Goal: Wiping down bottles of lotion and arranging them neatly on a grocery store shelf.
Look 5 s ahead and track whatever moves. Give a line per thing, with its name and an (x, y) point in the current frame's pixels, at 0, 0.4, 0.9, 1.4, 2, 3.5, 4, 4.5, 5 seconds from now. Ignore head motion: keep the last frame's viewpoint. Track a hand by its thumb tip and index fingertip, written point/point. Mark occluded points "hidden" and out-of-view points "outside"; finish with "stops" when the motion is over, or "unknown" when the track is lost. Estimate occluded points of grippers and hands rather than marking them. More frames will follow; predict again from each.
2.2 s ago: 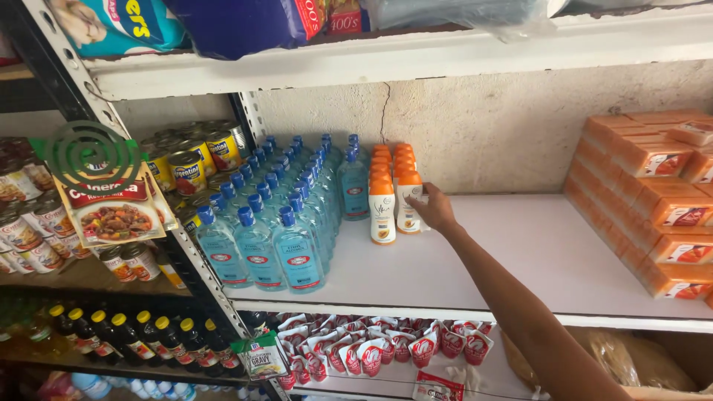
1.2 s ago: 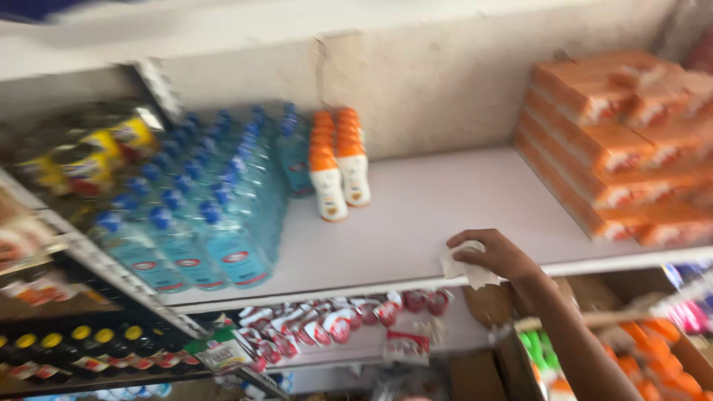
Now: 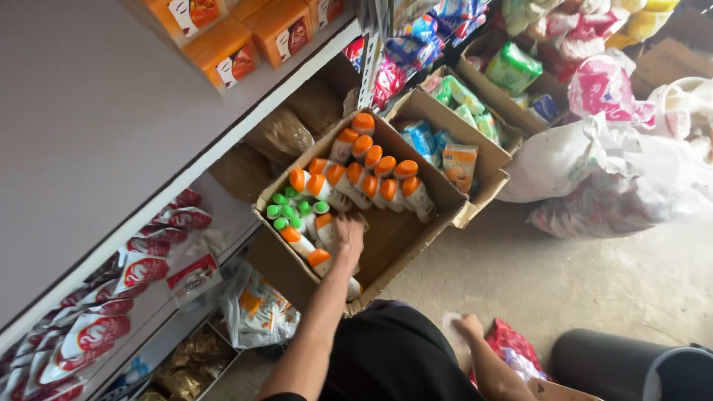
white tissue wipe: (452, 326) (457, 269) (331, 212) (170, 282) (109, 339) (112, 345) (157, 383) (175, 390) (167, 381)
white lotion bottle with orange cap: (350, 227) (361, 220) (310, 258) (254, 307) (236, 313) (222, 302) (217, 294) (189, 319) (177, 333)
left hand: (356, 230)/(356, 220) (370, 230)/(355, 202) (279, 228)/(327, 214) (219, 270)/(240, 246) (195, 282)/(219, 261) (180, 288)/(220, 265) (192, 286)/(214, 282) (123, 340)/(184, 295) (113, 352)/(179, 307)
right hand: (454, 323)/(457, 327) (465, 265)/(464, 263) (356, 233)/(343, 212) (200, 342)/(175, 283) outside/(114, 347) (154, 392)/(126, 346) outside/(170, 382) outside outside

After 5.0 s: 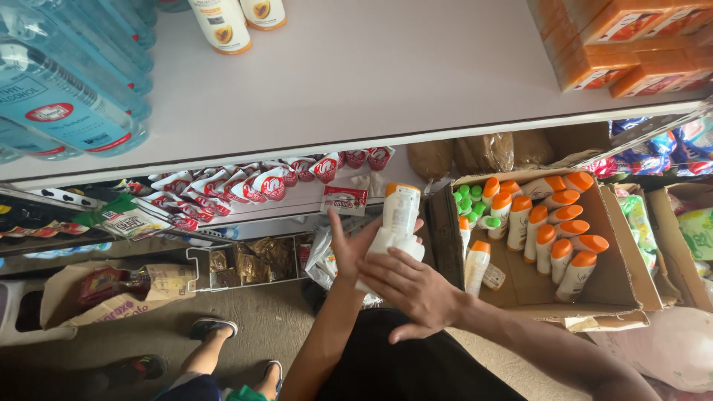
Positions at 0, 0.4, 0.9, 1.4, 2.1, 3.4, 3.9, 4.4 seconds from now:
white tissue wipe: (392, 252) (397, 229) (426, 259) (426, 259) (433, 253) (420, 249) (420, 250) (401, 259)
white lotion bottle with orange cap: (398, 226) (401, 242) (415, 212) (413, 212) (419, 207) (405, 203) (407, 201) (379, 204)
left hand: (352, 205)/(408, 210) (373, 220)/(397, 214) (348, 235)/(361, 204) (212, 335)/(220, 315) (132, 347)/(139, 326) unknown
right hand: (387, 347)/(357, 278) (393, 300)/(372, 238) (456, 234)/(444, 222) (456, 230)/(442, 219) (460, 225)/(451, 210) (446, 220)/(435, 208) (450, 222)/(440, 208) (424, 221)/(406, 209)

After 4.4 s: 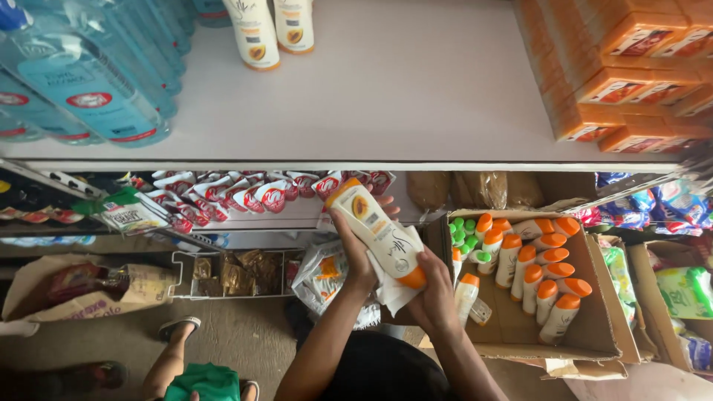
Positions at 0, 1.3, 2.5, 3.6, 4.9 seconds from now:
white tissue wipe: (393, 290) (335, 221) (409, 241) (427, 223) (315, 35)
white lotion bottle with orange cap: (377, 233) (335, 246) (324, 216) (381, 240) outside
left hand: (332, 215)/(370, 193) (300, 212)/(343, 198) (268, 193)/(288, 184) (358, 263)/(383, 252) (285, 119)/(284, 122)
right hand: (419, 254)/(402, 241) (343, 278)/(328, 236) (430, 251)/(425, 233) (456, 199)/(439, 198) (291, 30)/(307, 19)

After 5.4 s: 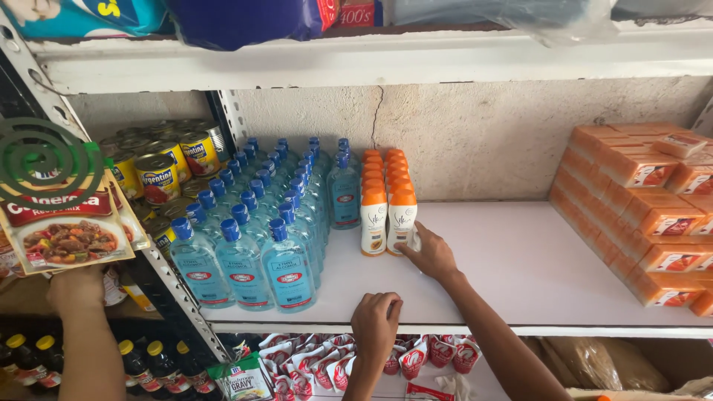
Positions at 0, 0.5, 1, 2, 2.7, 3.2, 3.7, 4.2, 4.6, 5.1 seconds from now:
white tissue wipe: (414, 241) (536, 368) outside outside outside outside outside outside outside outside
white lotion bottle with orange cap: (401, 217) (409, 239) stops
left hand: (399, 302)/(399, 302) (413, 308)/(413, 309) outside outside outside outside outside outside outside outside
right hand: (398, 245)/(410, 227) (523, 360)/(518, 348) outside outside outside outside outside outside outside outside

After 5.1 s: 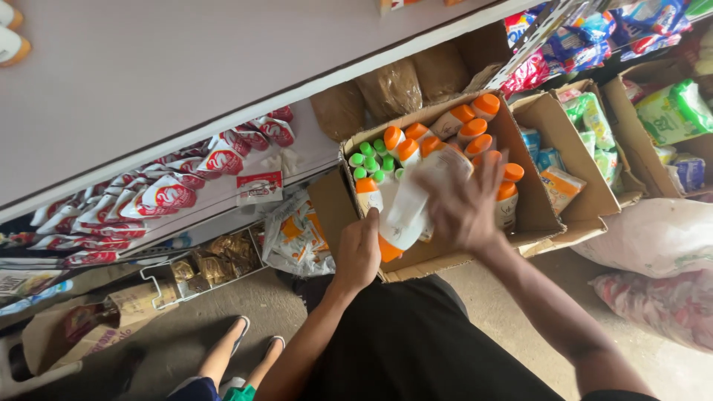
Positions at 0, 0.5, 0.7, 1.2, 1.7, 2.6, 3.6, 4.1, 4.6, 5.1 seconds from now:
white tissue wipe: (443, 169) (460, 133) (480, 139) (438, 201) (428, 214) (392, 205) (441, 163) (455, 199) (444, 208) (453, 218)
white lotion bottle with orange cap: (410, 208) (424, 190) (421, 180) (419, 176) (420, 177) (393, 173) (426, 241) (416, 230) (417, 222) (420, 233)
left hand: (376, 207)/(381, 250) (389, 197)/(398, 241) (396, 201)/(405, 229) (399, 208)/(397, 229) (391, 210)/(387, 194) (371, 213)/(400, 225) (412, 279)/(421, 263) (405, 270)/(418, 255) (391, 244)/(397, 221) (411, 266)/(413, 243)
right hand: (438, 194)/(417, 171) (480, 148)/(470, 148) (495, 143)/(482, 132) (480, 186)/(444, 172) (423, 206)/(432, 167) (401, 265)/(410, 200) (461, 146)/(453, 159) (456, 219)/(451, 199) (458, 192)/(460, 211) (467, 203)/(471, 221)

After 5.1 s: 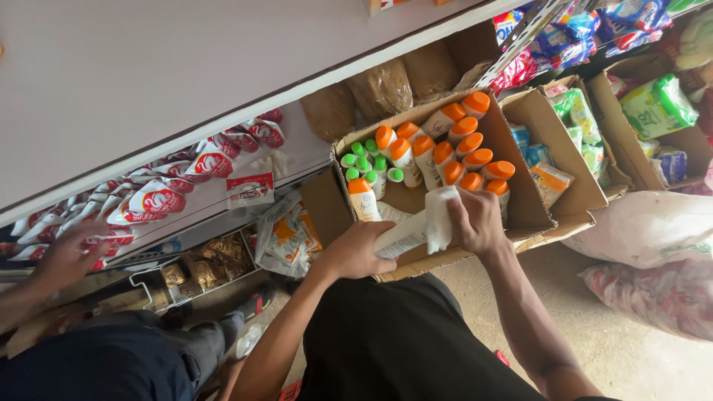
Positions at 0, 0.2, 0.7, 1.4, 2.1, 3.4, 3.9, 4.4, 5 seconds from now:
white tissue wipe: (439, 217) (444, 209) (460, 207) (465, 168) (414, 189) hidden hidden (354, 194) (464, 221)
white lotion bottle with orange cap: (408, 233) (414, 230) (426, 234) (400, 196) (279, 156) outside outside outside hidden
left hand: (399, 265)/(401, 242) (404, 256)/(401, 235) (417, 278)/(426, 263) (410, 242)/(413, 218) (317, 183)/(294, 154) outside outside outside (453, 229)/(458, 224)
right hand: (452, 201)/(457, 219) (462, 191)/(465, 214) (477, 204)/(463, 209) (488, 163)/(466, 191) (419, 195)/(422, 211) unknown

